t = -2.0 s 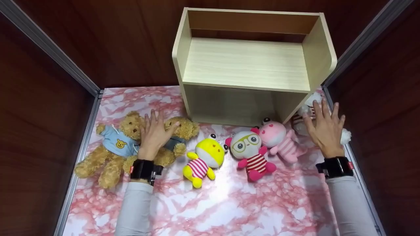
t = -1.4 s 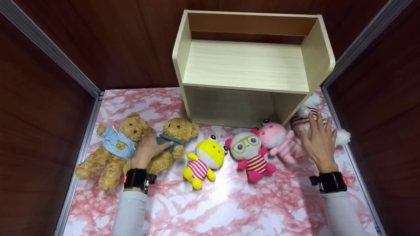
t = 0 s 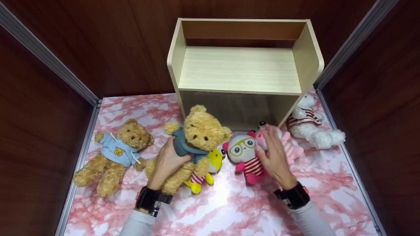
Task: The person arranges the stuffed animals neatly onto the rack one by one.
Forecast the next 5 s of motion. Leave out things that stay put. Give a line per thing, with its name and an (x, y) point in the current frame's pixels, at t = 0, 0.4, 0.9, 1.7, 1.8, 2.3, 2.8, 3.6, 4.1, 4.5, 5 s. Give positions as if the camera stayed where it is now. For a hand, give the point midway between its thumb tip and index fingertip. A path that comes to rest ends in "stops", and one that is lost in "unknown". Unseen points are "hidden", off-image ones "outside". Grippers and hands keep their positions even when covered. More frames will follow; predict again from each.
tan teddy bear in dark teal shirt: (190, 148) (211, 147) (226, 142) (222, 135) (222, 134) (226, 124) (242, 109) (252, 106) stops
left hand: (188, 144) (209, 143) (218, 140) (213, 135) (213, 135) (208, 132) (214, 139) stops
right hand: (263, 136) (246, 134) (252, 120) (231, 135) (230, 134) (236, 122) (250, 111) (262, 97) (264, 99) (263, 102) (262, 107)

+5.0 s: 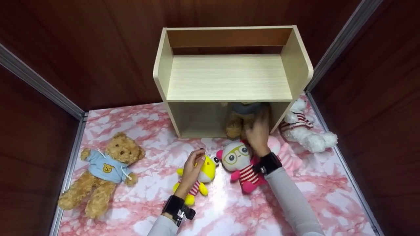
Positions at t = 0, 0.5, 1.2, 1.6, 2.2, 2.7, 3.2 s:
left hand: (208, 152) (208, 152) (194, 150) (183, 151) (178, 153) stops
right hand: (254, 113) (235, 123) (240, 125) (251, 130) (301, 123) (298, 120) (301, 130)

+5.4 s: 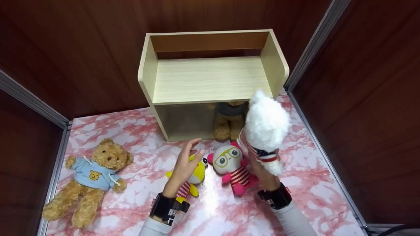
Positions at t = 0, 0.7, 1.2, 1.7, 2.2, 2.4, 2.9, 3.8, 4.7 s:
white teddy bear in striped sweater: hidden (235, 149) (226, 150) (215, 148) (206, 153) (202, 164) (201, 160) (205, 124) (204, 116)
left hand: (206, 143) (209, 145) (206, 143) (193, 140) (190, 140) (189, 139) (190, 133) (183, 146) (186, 150)

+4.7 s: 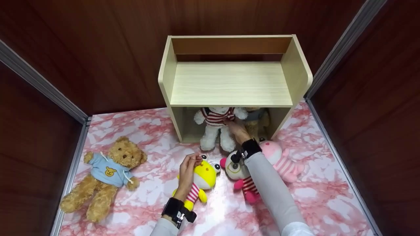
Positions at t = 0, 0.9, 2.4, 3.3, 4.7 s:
left hand: (200, 153) (200, 153) (188, 152) (125, 148) (115, 173)
right hand: (227, 116) (228, 114) (253, 129) (259, 136) (253, 139)

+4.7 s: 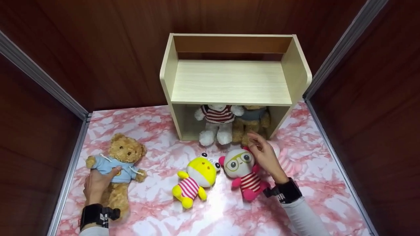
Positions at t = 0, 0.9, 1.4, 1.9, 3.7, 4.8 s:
white teddy bear in striped sweater: (219, 117) (219, 117) (219, 117) (219, 117) (230, 119) (229, 119)
tan teddy bear in light blue hoodie: (114, 172) (145, 155) (173, 151) (195, 150) (198, 130) (198, 120)
left hand: (114, 169) (149, 153) (175, 149) (197, 145) (198, 129) (209, 124)
right hand: (252, 138) (246, 139) (239, 139) (221, 143) (221, 136) (217, 133)

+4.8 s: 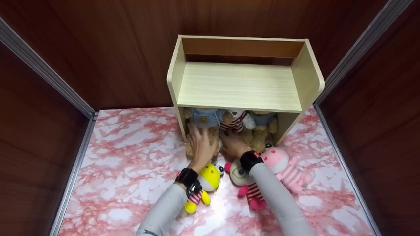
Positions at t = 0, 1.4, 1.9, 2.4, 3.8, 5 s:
left hand: (215, 127) (217, 129) (212, 137) (200, 141) (193, 153) (200, 150)
right hand: (223, 137) (221, 140) (231, 136) (256, 140) (292, 154) (295, 156)

